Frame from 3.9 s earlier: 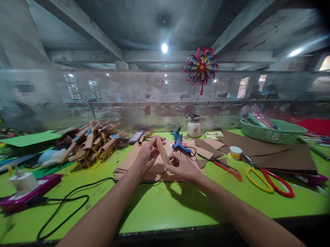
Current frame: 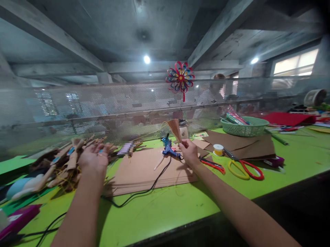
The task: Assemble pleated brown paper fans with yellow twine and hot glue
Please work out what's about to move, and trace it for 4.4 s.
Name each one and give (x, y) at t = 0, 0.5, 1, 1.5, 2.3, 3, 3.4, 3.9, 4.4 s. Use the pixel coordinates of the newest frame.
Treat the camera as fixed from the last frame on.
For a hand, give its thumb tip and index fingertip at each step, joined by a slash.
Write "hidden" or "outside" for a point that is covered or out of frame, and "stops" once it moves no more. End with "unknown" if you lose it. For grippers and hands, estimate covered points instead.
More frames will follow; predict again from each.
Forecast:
pleated brown paper fan: (175, 130) (176, 131) (172, 133) (164, 140) (157, 154) (163, 157) (128, 170) (141, 158) (151, 159)
length of yellow twine: (180, 172) (179, 174) (180, 172) (180, 170) (180, 173) (176, 172) (176, 147) (178, 144) (155, 174)
right hand: (180, 144)/(179, 143) (179, 144)/(179, 144) (178, 146)/(178, 146) (176, 152)/(175, 153) (172, 160)/(172, 161) (168, 164)/(165, 160) (184, 143)/(183, 144) (185, 139)/(184, 141) (156, 172)/(160, 181)

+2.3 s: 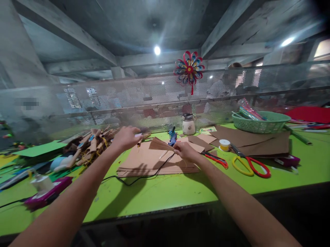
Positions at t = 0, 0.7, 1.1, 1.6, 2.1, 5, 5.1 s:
pleated brown paper fan: (161, 145) (166, 147) (134, 156) (146, 146) (156, 149) hidden hidden
length of yellow twine: (181, 163) (177, 162) (178, 139) (181, 136) (159, 161) (142, 175) (141, 175)
left hand: (147, 137)/(143, 135) (163, 150)/(159, 154) (153, 150)/(151, 151) (156, 135)/(154, 134) (156, 136)/(154, 136) unknown
right hand: (175, 151)/(175, 152) (170, 154)/(168, 150) (186, 135)/(186, 136) (188, 132)/(188, 134) (159, 159)/(162, 168) (163, 199)/(182, 206) (162, 200)/(181, 209)

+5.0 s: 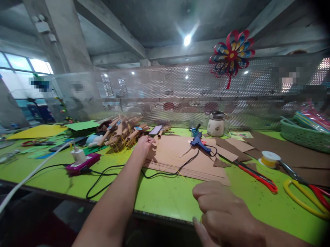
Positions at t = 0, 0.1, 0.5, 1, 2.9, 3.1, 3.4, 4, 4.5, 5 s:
pleated brown paper fan: hidden hidden (157, 140) (178, 105) (159, 125) (167, 146) (178, 162) (182, 161) (190, 154) (189, 147)
length of yellow twine: (168, 175) (167, 175) (165, 170) (185, 139) outside (153, 209) (163, 199) (160, 190) (162, 197) (161, 195)
right hand: (196, 218)/(228, 243) (195, 219)/outside (193, 175)/(197, 182) (187, 157)/(176, 148) outside outside (209, 151)/(205, 155) (192, 155)/(189, 150) (194, 157)/(194, 157) (199, 155)/(197, 155)

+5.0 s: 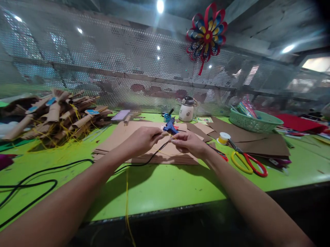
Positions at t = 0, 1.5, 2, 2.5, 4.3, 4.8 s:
pleated brown paper fan: (162, 135) (172, 174) (168, 172) (162, 153) hidden (162, 151)
length of yellow twine: (127, 196) (107, 227) (106, 224) (172, 154) hidden (178, 156)
left hand: (164, 137)/(160, 142) (175, 179)/(165, 180) (173, 174)/(163, 176) (166, 153)/(160, 158) unknown
right hand: (173, 143)/(171, 143) (157, 151)/(150, 148) (146, 136)/(145, 138) (179, 141)/(186, 145) (204, 119)/(205, 117) (206, 120)/(208, 118)

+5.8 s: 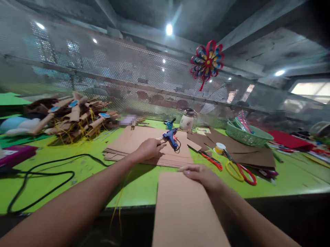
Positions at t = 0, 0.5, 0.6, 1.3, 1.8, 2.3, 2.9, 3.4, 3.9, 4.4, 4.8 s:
pleated brown paper fan: (161, 145) (167, 146) (170, 153) (167, 164) (160, 176) (160, 177) (154, 180) (149, 184) (148, 183) (148, 183) (156, 162)
blue hot glue gun: (171, 138) (171, 138) (171, 138) (171, 138) (171, 138) (171, 138) (171, 138) (171, 138) (169, 135) (178, 132) (193, 124)
small brown paper sheet: (185, 209) (172, 169) (172, 173) (173, 175) (175, 174) (172, 175) (166, 174) (170, 179) stops
length of yellow twine: (119, 202) (118, 202) (117, 206) (179, 174) (179, 176) (172, 178) (167, 180) (164, 184) (174, 179) (174, 180) (175, 178)
left hand: (165, 146)/(161, 151) (173, 147)/(170, 149) (174, 153)/(170, 157) (170, 166)/(167, 169) (166, 176)/(163, 178) (163, 177)/(159, 181) (157, 182)/(152, 185) (152, 182)/(150, 182) (151, 180)/(148, 185) (154, 181)/(149, 184) (161, 164)/(157, 164)
right hand: (185, 171)/(181, 171) (188, 164)/(185, 160) (191, 169)/(188, 167) (187, 167)/(183, 170) (203, 170)/(204, 175) (191, 192)/(185, 193) (180, 194)/(178, 193) (180, 178)/(179, 182) (169, 139)/(173, 138) (176, 131)/(176, 132) (190, 125)/(186, 126)

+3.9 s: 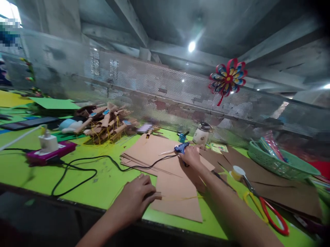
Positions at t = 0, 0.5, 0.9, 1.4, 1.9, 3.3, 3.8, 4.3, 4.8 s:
pleated brown paper fan: (155, 196) (155, 197) (165, 177) (155, 175) (156, 177) stops
blue hot glue gun: (181, 148) (190, 147) (207, 142) (202, 169) (200, 172) (197, 171) (196, 171) stops
length of yellow twine: (180, 199) (181, 200) (182, 198) (181, 185) (181, 185) (180, 190) stops
left hand: (158, 194)/(155, 198) (161, 196)/(156, 197) (170, 180)/(166, 178) (168, 173)/(167, 178) (169, 175)/(165, 181) (170, 175)/(164, 186) stops
right hand: (181, 153)/(185, 151) (189, 146)/(189, 146) (204, 143)/(200, 142) (205, 177)/(199, 175) (199, 180)/(198, 184) (197, 179)/(199, 183) (196, 179)/(197, 182) (195, 177)/(199, 183) (193, 177)/(196, 183)

